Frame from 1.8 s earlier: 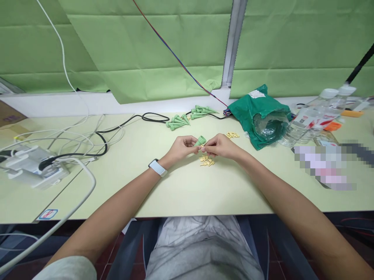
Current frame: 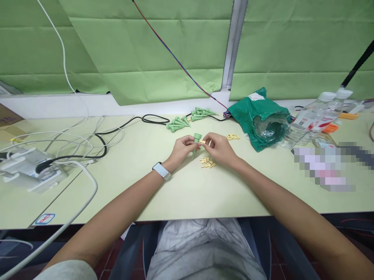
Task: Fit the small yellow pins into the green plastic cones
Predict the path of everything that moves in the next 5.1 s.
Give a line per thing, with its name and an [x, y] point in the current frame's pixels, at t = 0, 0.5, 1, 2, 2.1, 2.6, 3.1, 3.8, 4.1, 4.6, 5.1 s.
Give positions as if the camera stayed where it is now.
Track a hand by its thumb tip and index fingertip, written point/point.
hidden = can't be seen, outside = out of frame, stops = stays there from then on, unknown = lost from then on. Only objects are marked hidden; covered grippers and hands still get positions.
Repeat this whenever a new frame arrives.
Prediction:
small yellow pin: [203, 142] [202, 141] [202, 141] [205, 142] [206, 141] [209, 156] hidden hidden hidden hidden hidden
right hand: [204, 144]/[204, 146] [203, 143]/[204, 142] [201, 143]/[204, 141] [204, 145]/[206, 141] [205, 144]/[207, 141] [212, 155]/[209, 156] [202, 144]/[202, 144] [204, 141]/[206, 139] stops

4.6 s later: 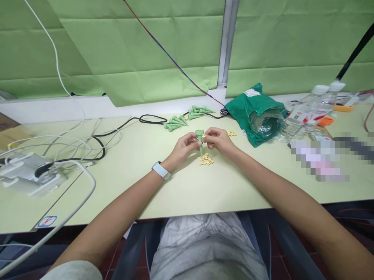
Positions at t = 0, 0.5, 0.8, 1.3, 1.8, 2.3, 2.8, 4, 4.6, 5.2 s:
green plastic cone: [200, 138] [199, 138] [199, 138] [197, 137] [189, 134] [189, 134] [193, 137] [213, 113] hidden hidden
green plastic cone: hidden hidden hidden hidden hidden hidden hidden hidden [182, 120] [185, 128]
small yellow pin: [204, 137] [203, 137] [203, 135] [203, 135] [227, 131] [228, 132] hidden hidden hidden hidden
left hand: [203, 143]/[199, 142] [203, 143]/[199, 142] [201, 141]/[199, 142] [198, 138]/[198, 139] [193, 136]/[189, 136] [193, 136]/[189, 137] [196, 140]/[192, 140] [194, 141]/[194, 138] stops
right hand: [202, 139]/[207, 138] [201, 138]/[205, 137] [203, 140]/[205, 140] [204, 136]/[209, 137] [227, 127]/[226, 128] [229, 130]/[228, 130] [204, 141]/[202, 140] [219, 113]/[217, 111] [188, 125]/[186, 121] unknown

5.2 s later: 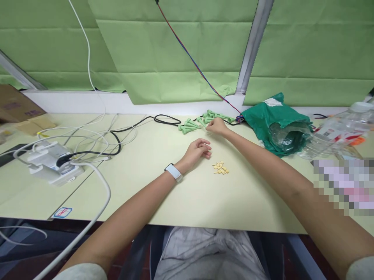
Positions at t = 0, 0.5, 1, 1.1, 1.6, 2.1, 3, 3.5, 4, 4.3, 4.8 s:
green plastic cone: [201, 132] [206, 145] [209, 153] [210, 152] [212, 153] [212, 153] [216, 154] [212, 148] stops
left hand: [211, 148]/[210, 144] [212, 140]/[209, 140] [218, 149]/[220, 145] [219, 149]/[220, 144] [221, 154]/[221, 145] [221, 157]/[222, 152] [219, 159]/[223, 156] [217, 153]/[217, 152] [217, 154]/[218, 151] [217, 152]/[218, 149] [217, 152]/[217, 148]

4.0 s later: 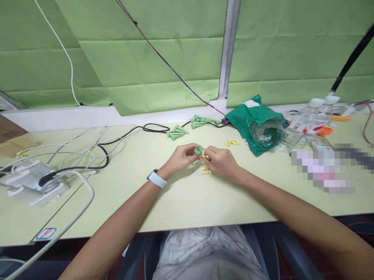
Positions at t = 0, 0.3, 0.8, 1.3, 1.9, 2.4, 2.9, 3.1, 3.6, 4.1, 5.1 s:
small yellow pin: [204, 155] [203, 154] [203, 154] [204, 154] [203, 151] [208, 152] [213, 163] [212, 167] hidden hidden hidden
left hand: [202, 157]/[203, 154] [202, 155]/[203, 152] [202, 155]/[203, 151] [201, 154]/[202, 150] [202, 153]/[201, 149] [200, 152]/[199, 147] [201, 153]/[200, 148] [201, 153]/[200, 149] [206, 156]/[203, 154] [206, 155]/[204, 153] [201, 148]/[202, 145]
right hand: [205, 157]/[206, 160] [204, 156]/[205, 163] [204, 154]/[206, 161] [203, 154]/[205, 156] [204, 150]/[204, 152] [210, 155]/[209, 154] [216, 165]/[214, 164] [217, 169]/[214, 168] [204, 155]/[205, 155] [202, 153]/[205, 155] [205, 151]/[206, 153]

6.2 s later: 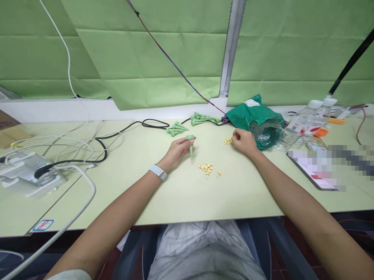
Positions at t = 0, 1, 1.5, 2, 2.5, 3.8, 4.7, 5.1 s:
green plastic cone: [191, 144] [210, 120] [208, 119] hidden hidden hidden hidden hidden
green plastic cone: hidden hidden hidden [180, 126] [185, 114] [203, 147] stops
left hand: [194, 141]/[195, 138] [196, 146]/[191, 136] [196, 147]/[196, 139] [196, 146]/[196, 145] [195, 146]/[195, 145] [206, 152]/[208, 146] [203, 147]/[207, 141] [203, 148]/[207, 145]
right hand: [235, 137]/[234, 138] [213, 123]/[212, 122] [213, 119]/[212, 118] [184, 126]/[182, 127] [187, 117]/[188, 119] [205, 155]/[205, 160] [204, 151]/[206, 157] [206, 151]/[207, 156]

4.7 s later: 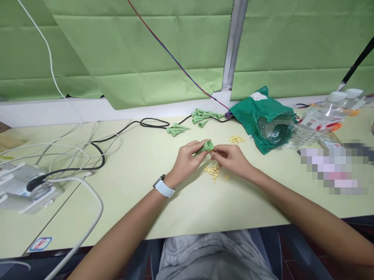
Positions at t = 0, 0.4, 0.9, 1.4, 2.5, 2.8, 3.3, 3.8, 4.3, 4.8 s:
small yellow pin: [211, 152] [211, 154] [212, 153] [211, 151] [211, 151] [212, 154] [211, 152] [217, 151] [221, 165] [222, 168]
left hand: [210, 151]/[214, 143] [210, 151]/[214, 147] [211, 151]/[213, 147] [212, 150]/[209, 155] [212, 151]/[206, 155] [212, 151]/[205, 157] [211, 151]/[203, 156] [208, 148]/[205, 152] [209, 150]/[207, 152] [209, 150]/[208, 152]
right hand: [211, 153]/[213, 160] [212, 154]/[213, 159] [213, 154]/[216, 161] [212, 154]/[213, 157] [212, 152]/[216, 152] [214, 154]/[215, 154] [212, 152]/[213, 153] [219, 153]/[217, 152] [223, 165]/[222, 167] [224, 163]/[223, 167]

